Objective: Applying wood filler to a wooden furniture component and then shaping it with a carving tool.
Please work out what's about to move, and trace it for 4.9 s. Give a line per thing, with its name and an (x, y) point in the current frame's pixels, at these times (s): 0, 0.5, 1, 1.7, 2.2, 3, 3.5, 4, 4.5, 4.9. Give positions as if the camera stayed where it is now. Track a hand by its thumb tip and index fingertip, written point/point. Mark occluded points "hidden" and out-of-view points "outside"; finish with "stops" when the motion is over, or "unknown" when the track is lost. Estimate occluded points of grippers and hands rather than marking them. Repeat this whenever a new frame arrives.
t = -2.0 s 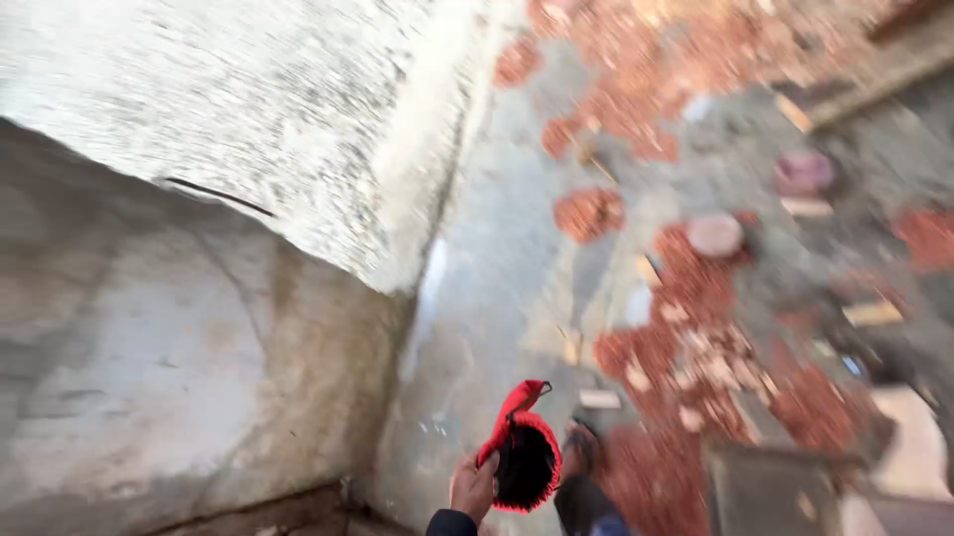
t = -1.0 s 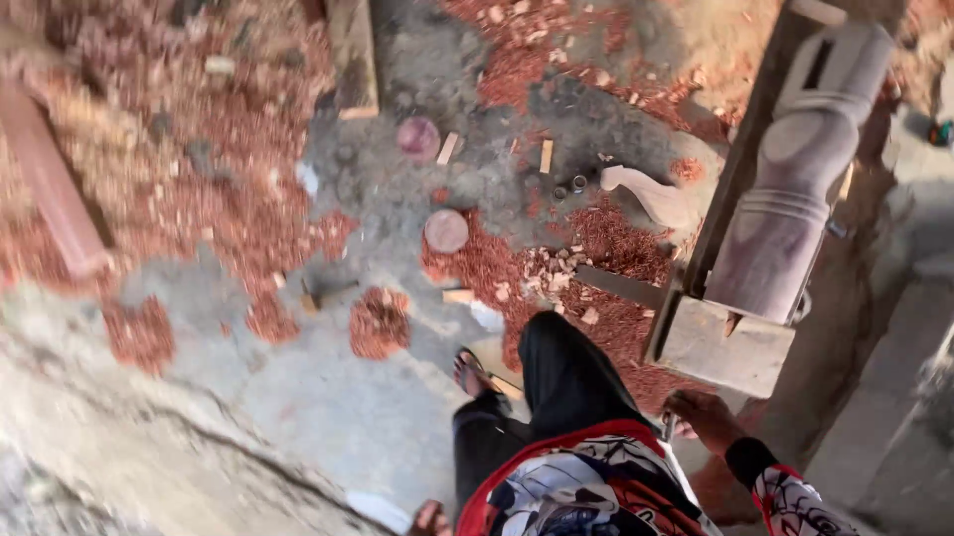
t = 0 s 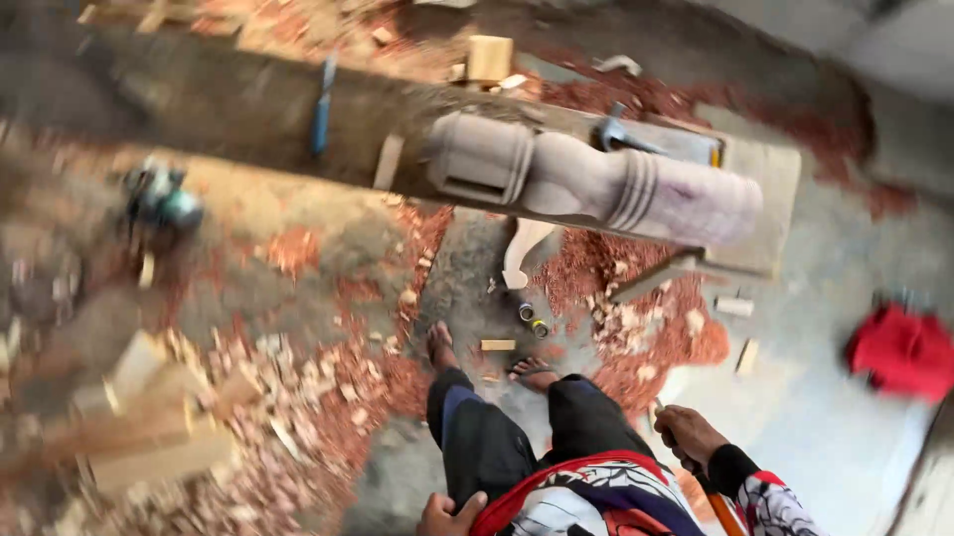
narrow chisel with brown handle: (707, 488) (585, 528) outside (572, 465) (557, 421) (516, 348) (521, 355) (513, 360) (492, 395) (508, 387)
round tan wooden block: (598, 433) (598, 433) (598, 433) (590, 434) (569, 382) (566, 374) stops
small metal lid with beige inside: hidden hidden hidden hidden hidden (540, 330) (542, 325) (547, 334) (528, 385) (519, 387)

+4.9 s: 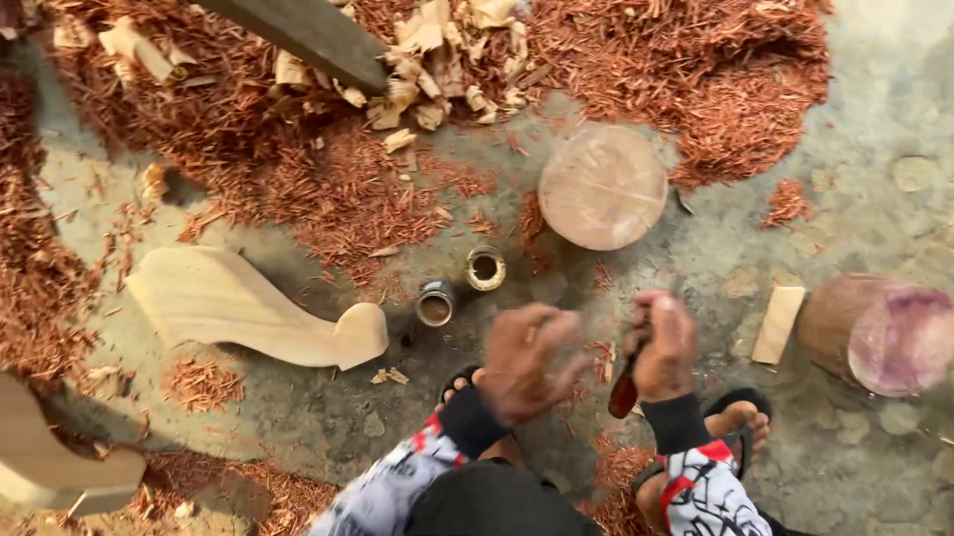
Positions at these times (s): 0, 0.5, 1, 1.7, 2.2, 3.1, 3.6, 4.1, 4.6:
narrow chisel with brown handle: (641, 353) (503, 345) (514, 374) (722, 337) (673, 266) (700, 330) (771, 271) (656, 360) (628, 364)
small yellow-labelled epoxy can: (484, 268) (484, 268) (484, 268) (484, 268) (484, 268) (484, 268) (488, 266) (464, 367) (456, 391)
small metal lid with beige inside: (641, 311) (649, 333) stops
small metal lid with pink inside: (434, 310) (435, 304) (435, 317) (628, 341) (628, 341) (657, 316) (654, 282) stops
left hand: (576, 357)/(568, 309) (443, 330)/(442, 294) (448, 326)/(428, 306) (604, 358)/(619, 316) (483, 295)/(463, 236) (546, 372)/(530, 332) (485, 290)/(483, 250) (470, 397)/(474, 330) (463, 425)/(471, 348)
right hand: (664, 299)/(639, 301) (489, 313)/(493, 321) (511, 308)/(496, 321) (752, 280)/(722, 272) (663, 238)/(655, 227) (659, 324)/(674, 316) (741, 268)/(751, 261) (606, 386)/(595, 354) (565, 394)/(564, 366)

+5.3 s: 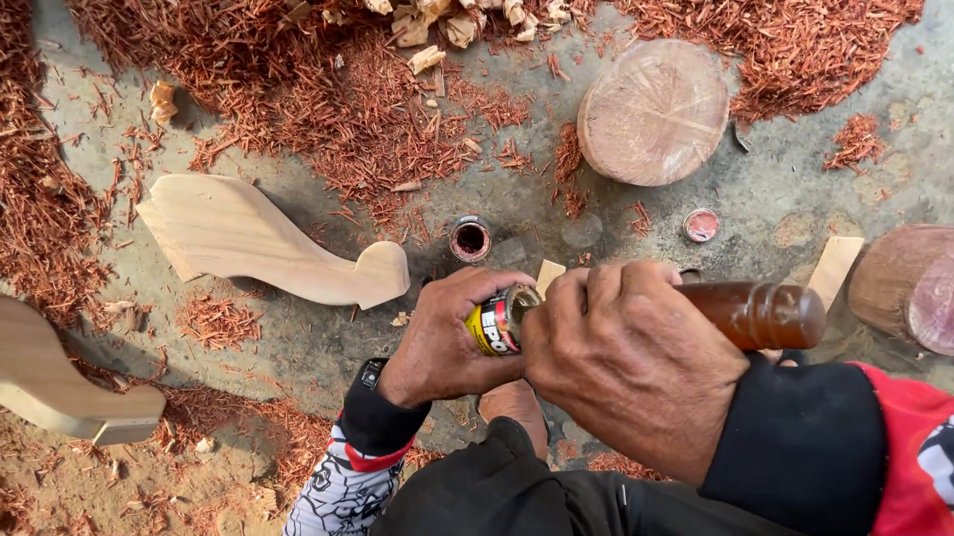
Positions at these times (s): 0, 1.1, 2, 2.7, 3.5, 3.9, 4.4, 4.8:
narrow chisel with brown handle: (678, 314) (574, 328) (675, 318) (674, 315) (566, 325) (615, 308) (680, 306) (637, 308)
small yellow-labelled epoxy can: (501, 320) (500, 340) (486, 319) (506, 308) (485, 313) (483, 285) (505, 283) (487, 288)
left hand: (533, 362)/(530, 282) (535, 337)/(490, 299) (517, 312)/(477, 288) (517, 316)/(505, 271) (528, 310)/(468, 301) (530, 275)/(456, 279) (520, 278)/(481, 276) (524, 274)/(463, 285)
right hand: (577, 340)/(600, 323) (583, 339)/(600, 335) (571, 366)/(583, 335) (577, 340)/(596, 317) (565, 324)/(584, 326) (590, 312)/(612, 322) (581, 326)/(582, 286) (567, 321)/(555, 293)

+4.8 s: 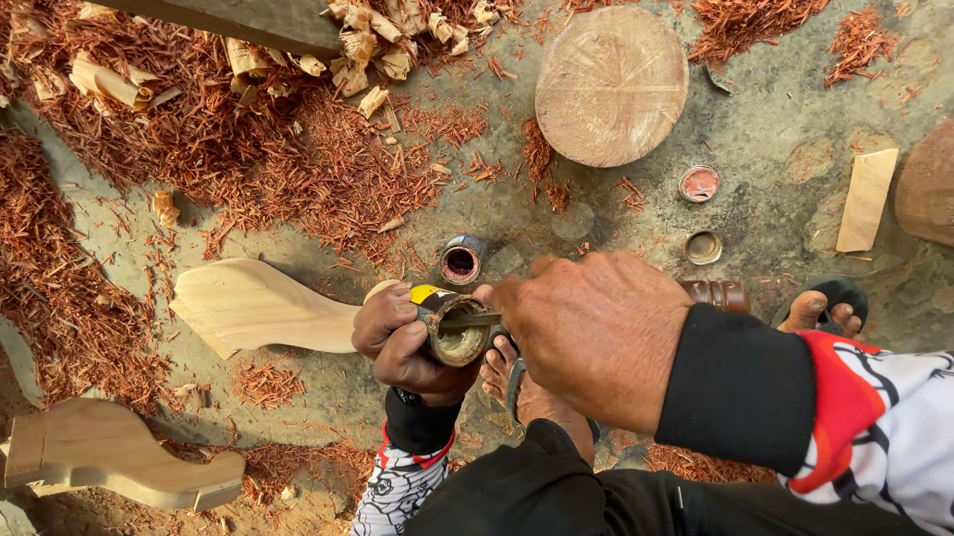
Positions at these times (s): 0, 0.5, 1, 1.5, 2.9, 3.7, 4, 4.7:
narrow chisel with brown handle: (604, 310) (563, 313) (636, 297) (623, 284) (626, 285) (651, 286) (748, 230) (752, 136)
small yellow-labelled epoxy can: (450, 323) (433, 308) (454, 298) (461, 303) (483, 310) (465, 269) (519, 235) (553, 261)
left hand: (491, 296)/(420, 330) (474, 275)/(399, 312) (479, 288)/(419, 297) (485, 310)/(444, 277) (478, 326)/(474, 286) (515, 267)/(437, 245) (557, 253)/(493, 209) (592, 275)/(536, 235)
right hand: (532, 340)/(519, 312) (533, 319)/(561, 322) (565, 317)/(585, 309) (534, 340)/(544, 315) (552, 306)/(562, 299) (624, 293)/(653, 305) (736, 239)/(751, 243) (713, 128)/(705, 136)

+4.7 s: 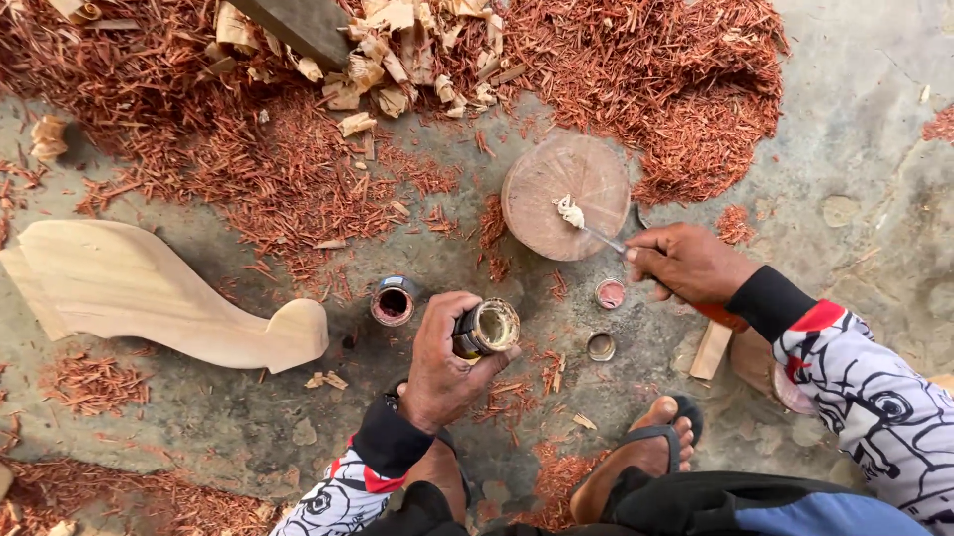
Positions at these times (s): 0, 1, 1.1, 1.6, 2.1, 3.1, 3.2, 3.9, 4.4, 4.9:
narrow chisel with brown handle: (656, 271) (654, 223) (654, 224) (715, 221) (711, 298) (774, 334) (775, 334) (779, 307) (705, 295) (538, 299)
small yellow-labelled epoxy can: (486, 329) (533, 302) (533, 302) (533, 302) (610, 318) (667, 297) stops
small metal lid with beige inside: (601, 347) (601, 347) (601, 347) (601, 347) (601, 347) (692, 332) (710, 309) hidden hidden hidden
left hand: (517, 351)/(480, 302) (521, 326)/(538, 243) (519, 324)/(538, 242) (519, 324)/(536, 247) (622, 349)/(622, 293) (685, 347)/(700, 310) (701, 329)/(719, 294) (693, 313)/(696, 306) (654, 358)/(671, 311) (420, 310)/(381, 273)
right hand: (632, 256)/(623, 259) (633, 230)/(639, 216) (636, 231)/(641, 216) (688, 229)/(689, 218) (701, 273)/(688, 280) (779, 310)/(762, 313) (784, 310)/(767, 312) (793, 292)/(758, 292) (699, 268)/(671, 274) (493, 315)/(496, 298)

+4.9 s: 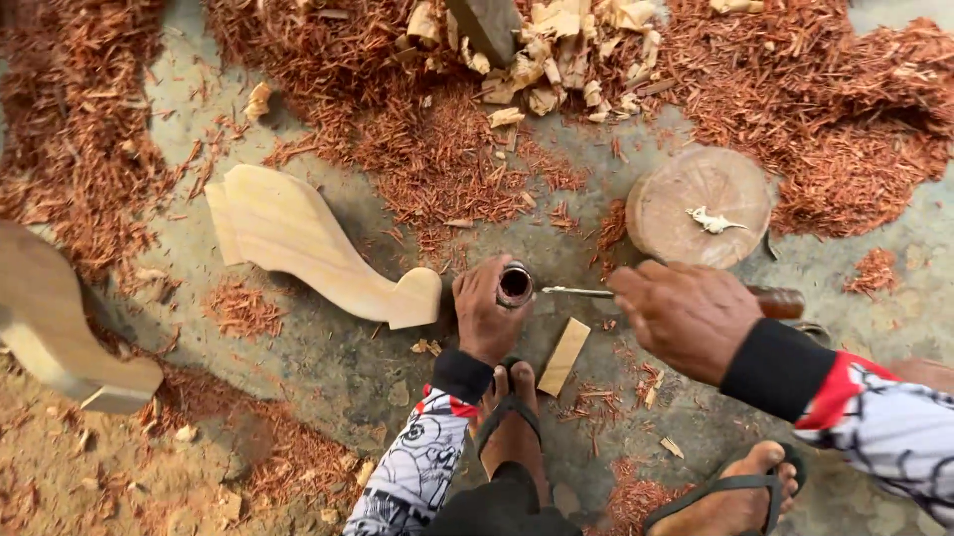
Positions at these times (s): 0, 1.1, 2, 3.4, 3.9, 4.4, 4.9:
narrow chisel with brown handle: (671, 298) (651, 310) (652, 321) (734, 330) (644, 323) (690, 322) (747, 340)
small blue-labelled can of pink filler: (513, 284) (524, 323) (536, 305) (587, 291) (566, 298) (547, 266) (582, 279)
left hand: (530, 298)/(503, 255) (546, 327)/(538, 295) (546, 314)/(552, 268) (598, 301)/(596, 263) (595, 305)/(568, 273) (581, 281)/(541, 241) (592, 295)/(592, 244)
right hand: (622, 306)/(622, 292) (576, 323)/(579, 323) (580, 324)/(598, 313) (652, 319)/(663, 309) (626, 320)/(627, 327) (665, 320)/(660, 322) (666, 328)/(674, 320)

